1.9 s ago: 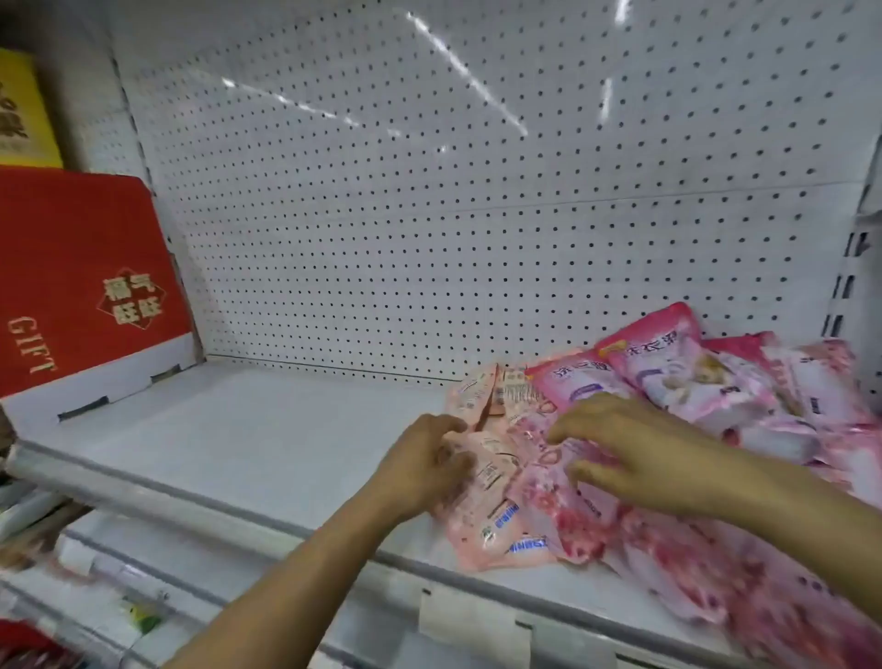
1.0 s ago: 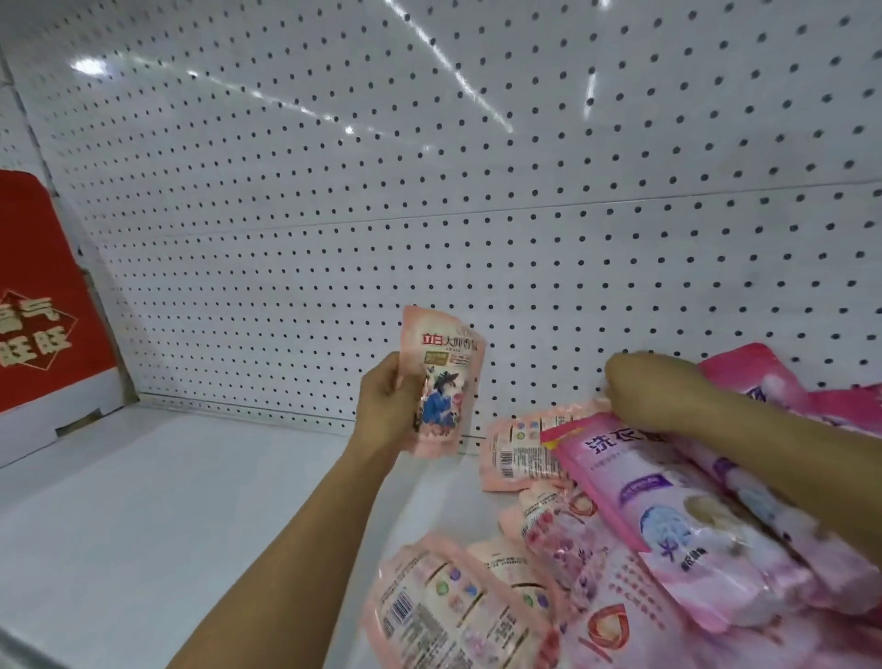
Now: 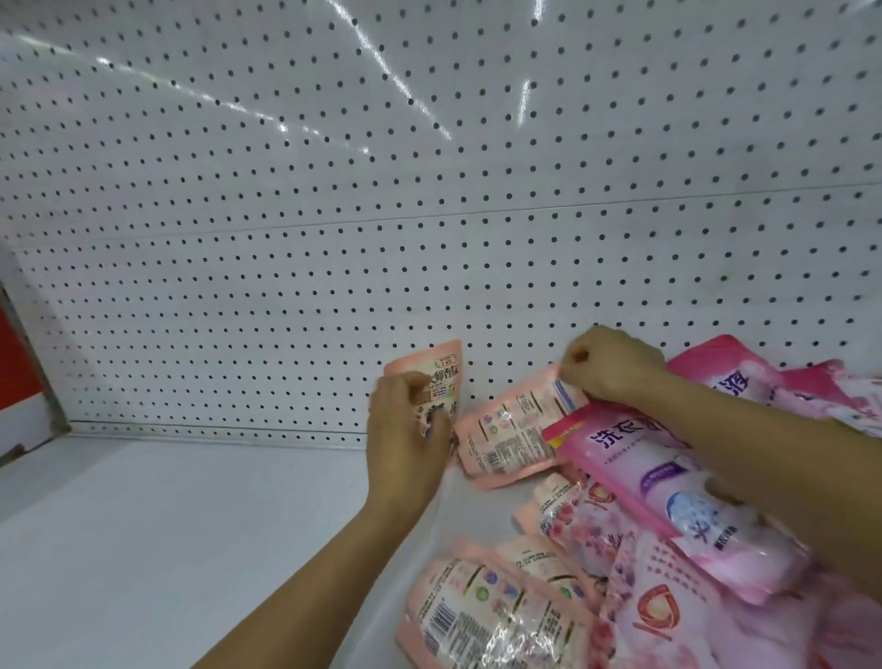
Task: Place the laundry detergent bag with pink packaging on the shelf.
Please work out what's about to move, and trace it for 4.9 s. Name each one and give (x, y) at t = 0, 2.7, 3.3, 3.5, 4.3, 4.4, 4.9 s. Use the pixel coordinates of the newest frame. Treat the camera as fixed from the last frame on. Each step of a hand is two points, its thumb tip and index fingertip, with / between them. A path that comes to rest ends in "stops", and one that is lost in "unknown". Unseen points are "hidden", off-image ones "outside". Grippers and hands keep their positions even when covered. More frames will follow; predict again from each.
small peach detergent pouch: (430, 393) (422, 362) stops
small peach detergent pouch: (518, 428) (435, 386) stops
small peach detergent pouch: (493, 617) (383, 484) (406, 441) (407, 444) (422, 497) stops
small peach detergent pouch: (549, 568) (557, 655) (504, 410) (496, 412) (524, 412) stops
magenta detergent bag: (737, 375) (737, 375) (737, 375) (737, 375) (753, 434) (745, 430) (738, 425)
left hand: (439, 412)/(424, 379) (372, 453)/(380, 450) (394, 413)/(377, 401) (401, 424)/(368, 397) (606, 431)/(599, 496) (604, 434)/(591, 481) (603, 418)/(606, 414)
right hand: (563, 371)/(566, 376) (522, 558)/(531, 556) (489, 334)/(484, 340) (487, 367)/(485, 345) (729, 408)/(749, 367) (741, 401)/(777, 365) (715, 368)/(737, 354)

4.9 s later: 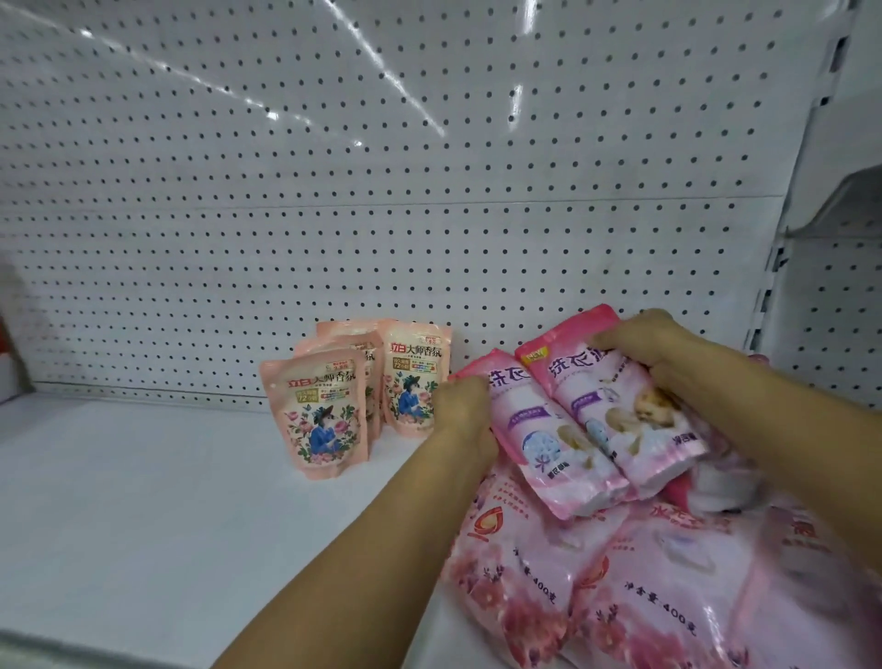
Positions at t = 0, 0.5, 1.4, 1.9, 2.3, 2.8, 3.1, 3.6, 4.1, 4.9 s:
magenta detergent bag: (540, 436) (339, 379) (317, 410) (297, 324) stops
magenta detergent bag: (613, 397) (511, 350) (382, 396) (384, 321) stops
magenta detergent bag: hidden hidden (647, 400) (647, 400) (677, 424) (657, 423) (611, 398) (367, 443) (361, 455) (378, 460)
pale pink floral detergent bag: (521, 566) (521, 566) (521, 566) (521, 566) (544, 544) (490, 518) (329, 485) (233, 488) (233, 486) (191, 458)
pale pink floral detergent bag: hidden hidden (561, 417) (561, 417) (561, 417) (561, 417) (561, 417) (561, 417) (561, 417) (491, 424)
left hand: (489, 382)/(489, 378) (301, 325)/(302, 331) (299, 377)/(286, 350) (551, 475)/(518, 426) (578, 440)/(530, 439) (456, 412)/(459, 409) (289, 400)/(287, 396) (198, 413)/(210, 409) (193, 435)/(117, 415) (389, 403)/(388, 353)
right hand: (585, 344)/(611, 336) (518, 272)/(524, 262) (411, 365)/(414, 348) (632, 441)/(626, 424) (694, 367)/(726, 404) (643, 381)/(659, 381) (612, 331)/(613, 312) (385, 382)/(387, 363) (417, 377)/(414, 381) (523, 315)/(530, 337)

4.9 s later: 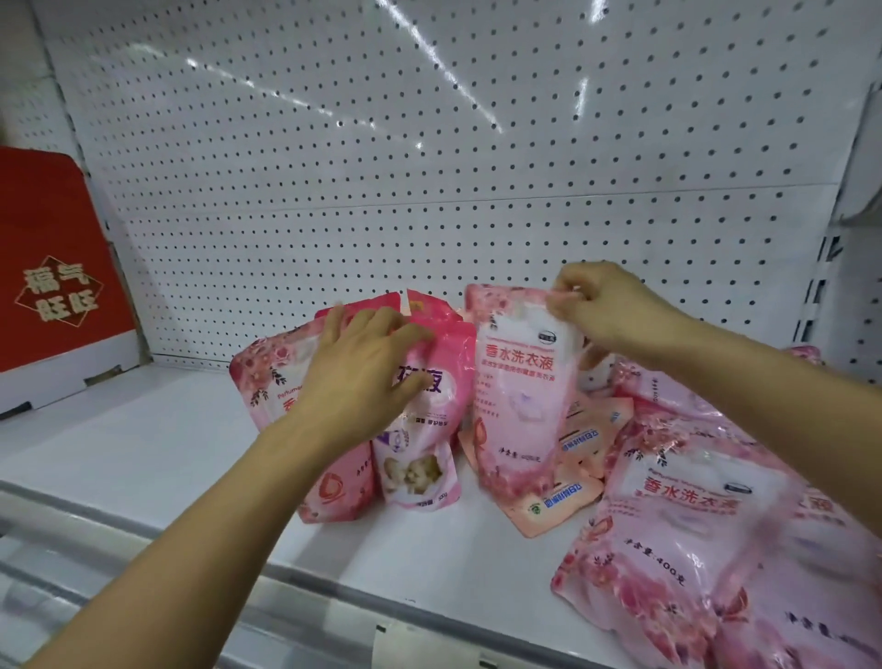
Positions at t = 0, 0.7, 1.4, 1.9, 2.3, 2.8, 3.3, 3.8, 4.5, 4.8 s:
small peach detergent pouch: (549, 494) (549, 494) (549, 494) (549, 494) (522, 453) (533, 432) (538, 439) (532, 433) (540, 438) (563, 398)
small peach detergent pouch: (590, 435) (590, 435) (590, 435) (590, 435) (591, 421) (578, 401) (512, 360) (531, 347) stops
small peach detergent pouch: hidden hidden (621, 436) (621, 436) (621, 436) (621, 436) (621, 436) (600, 443) (568, 347) (594, 320)
magenta detergent bag: (423, 414) (468, 359) stops
pale pink floral detergent bag: (521, 390) (511, 342) (387, 445) (412, 432) stops
left hand: (433, 367)/(434, 326) (437, 307)/(384, 282) (353, 359)/(358, 341) (561, 468)/(557, 437) (537, 489)/(527, 487) (503, 456)/(524, 441) (509, 442)/(511, 424) (512, 409)/(510, 405) (508, 372)/(522, 366) (545, 321)/(553, 324)
right hand: (553, 296)/(559, 316) (515, 169)/(528, 200) (520, 395)/(512, 375) (587, 447)/(557, 405) (585, 451)/(576, 423) (569, 401)/(575, 399) (512, 335)/(517, 347) (594, 492)/(552, 439) (569, 324)/(557, 317) (605, 303)/(597, 293)

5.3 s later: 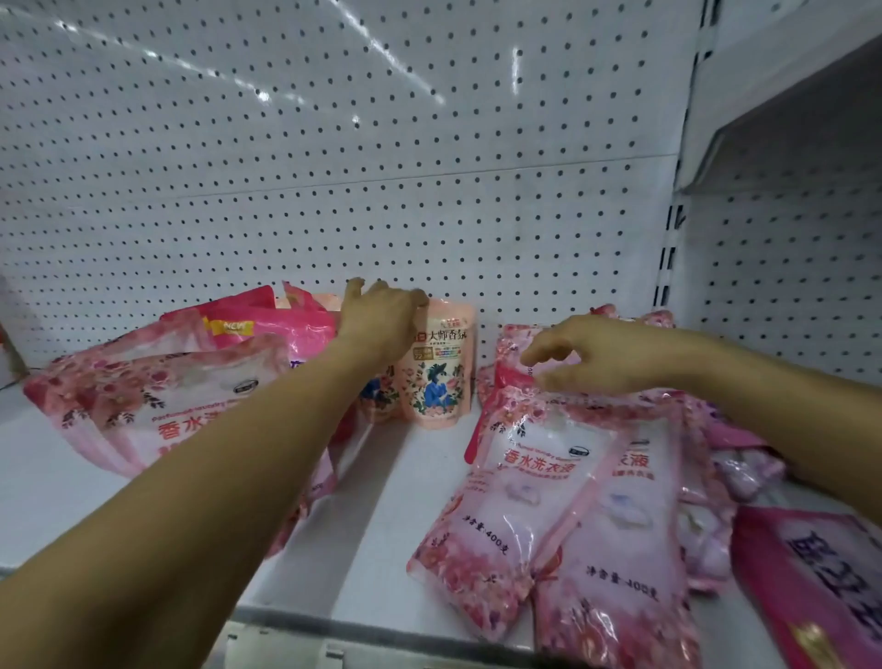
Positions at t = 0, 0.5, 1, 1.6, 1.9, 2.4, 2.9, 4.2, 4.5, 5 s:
pale pink floral detergent bag: (513, 503) (510, 498) (422, 388) (373, 366) (367, 370) (349, 293) stops
pale pink floral detergent bag: (620, 531) (620, 531) (620, 531) (548, 503) (443, 446) (313, 422) (356, 424) stops
pale pink floral detergent bag: (696, 476) (696, 476) (696, 476) (696, 476) (696, 476) (696, 476) (631, 459) (356, 437) (298, 470) (260, 480)
pale pink floral detergent bag: (554, 348) (554, 348) (554, 348) (554, 348) (554, 348) (572, 355) (582, 359) (577, 315) (584, 295) (400, 452)
left hand: (406, 316)/(423, 295) (516, 411)/(467, 325) (397, 275)/(405, 281) (316, 288)/(330, 295) (335, 290)/(331, 294) (321, 347)/(315, 293) (602, 478)/(607, 428) (256, 375)/(297, 398) (246, 408)/(281, 427) (265, 453)/(250, 475)
right hand: (533, 380)/(518, 361) (530, 391)/(554, 390) (473, 281)/(484, 331) (519, 409)/(537, 411) (470, 332)/(477, 339) (366, 314)/(377, 335) (658, 400)/(655, 401) (602, 263)/(606, 273) (565, 213)/(587, 217) (343, 376)/(375, 369)

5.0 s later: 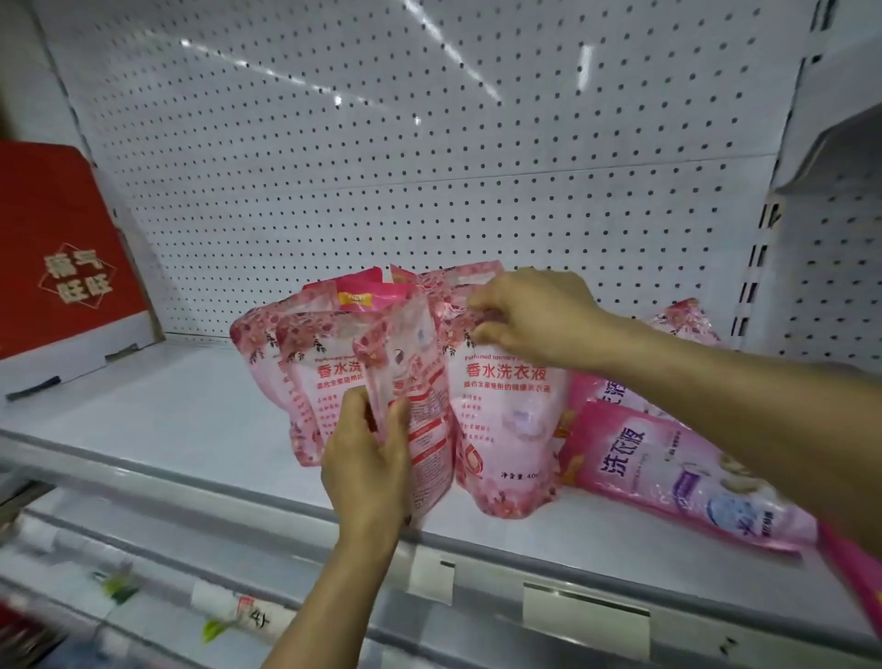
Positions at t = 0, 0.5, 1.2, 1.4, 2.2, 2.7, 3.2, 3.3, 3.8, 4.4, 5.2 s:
pale pink floral detergent bag: (413, 407) (410, 407) (462, 423) stops
pale pink floral detergent bag: (506, 407) (494, 400) (494, 397) (494, 397) (511, 401) (516, 403) (537, 397) (545, 393) (554, 388) (711, 362) (711, 362)
magenta detergent bag: (689, 476) (689, 476) (683, 478) (692, 474) (561, 391) (562, 414) (562, 414) (562, 414) (562, 414) hidden hidden
magenta detergent bag: (606, 396) (606, 396) (606, 396) (606, 396) (606, 396) (652, 416) (627, 311) (628, 322) (709, 298) stops
pale pink floral detergent bag: (682, 324) (682, 324) (682, 324) (682, 324) (682, 324) (682, 324) (682, 324) (682, 324) (669, 353) (758, 341) (674, 407)
magenta detergent bag: (813, 449) (813, 449) (813, 449) (813, 449) (813, 449) (813, 449) (813, 449) (813, 449) (813, 449) (813, 449) (752, 416)
left hand: (401, 395)/(389, 411) (405, 404)/(383, 395) (657, 535)/(626, 494) (659, 528)/(644, 498) (538, 331)/(505, 297) (575, 334)/(560, 305) (591, 321)/(565, 266) (602, 312)/(577, 243) (611, 309)/(588, 271) (682, 305)/(663, 286) (594, 364)/(588, 385)
right hand: (468, 337)/(494, 334) (460, 324)/(465, 308) (626, 425)/(650, 427) (620, 421)/(648, 427) (534, 331)/(540, 330) (584, 390)/(592, 372) (601, 275)/(599, 277) (592, 296)/(590, 300) (686, 341)/(707, 340) (688, 247)/(676, 280) (700, 367)/(700, 363)

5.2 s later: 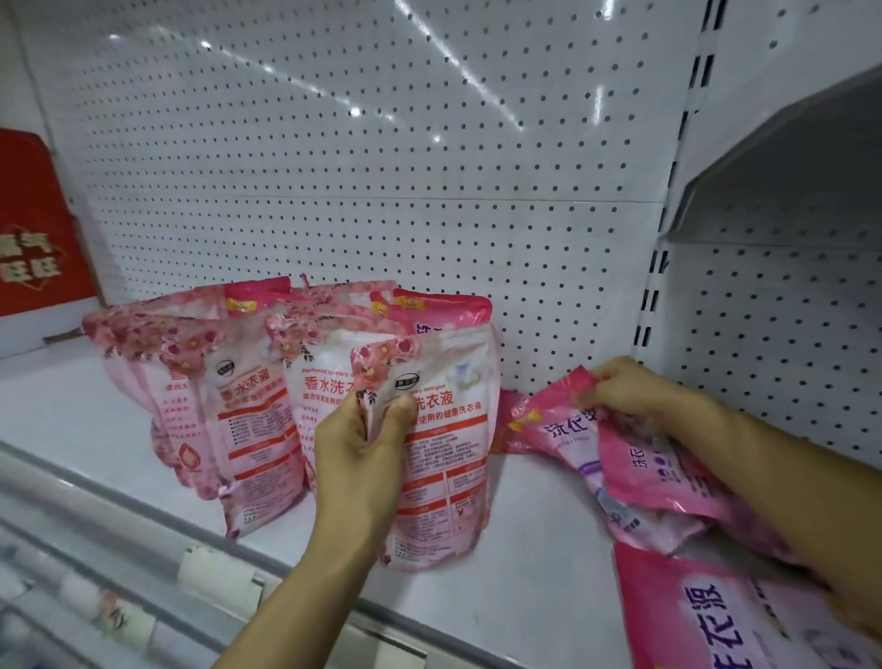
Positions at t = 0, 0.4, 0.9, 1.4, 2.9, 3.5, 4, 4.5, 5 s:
pale pink floral detergent bag: (434, 444) (336, 439) (330, 456) (360, 459) (480, 418) (470, 415) (470, 415) (464, 421) (489, 421)
magenta detergent bag: (599, 462) (491, 372) (450, 416) (475, 320) stops
magenta detergent bag: (513, 421) (513, 421) (513, 421) (555, 431) (587, 373) (635, 410) (594, 384) (570, 375) (575, 381)
left hand: (408, 392)/(407, 413) (293, 379)/(298, 385) (321, 406)/(287, 396) (344, 411)/(332, 399) (440, 381)/(400, 313) (642, 448)/(635, 423) (552, 450)/(511, 384) (483, 474)/(436, 406) (500, 467)/(440, 417)
right hand: (576, 406)/(577, 403) (523, 307)/(527, 307) (507, 422)/(482, 381) (524, 419)/(550, 406) (605, 330)/(601, 321) (671, 311)/(675, 328) (620, 291)/(622, 300) (588, 345)/(589, 345) (590, 532)/(617, 528)

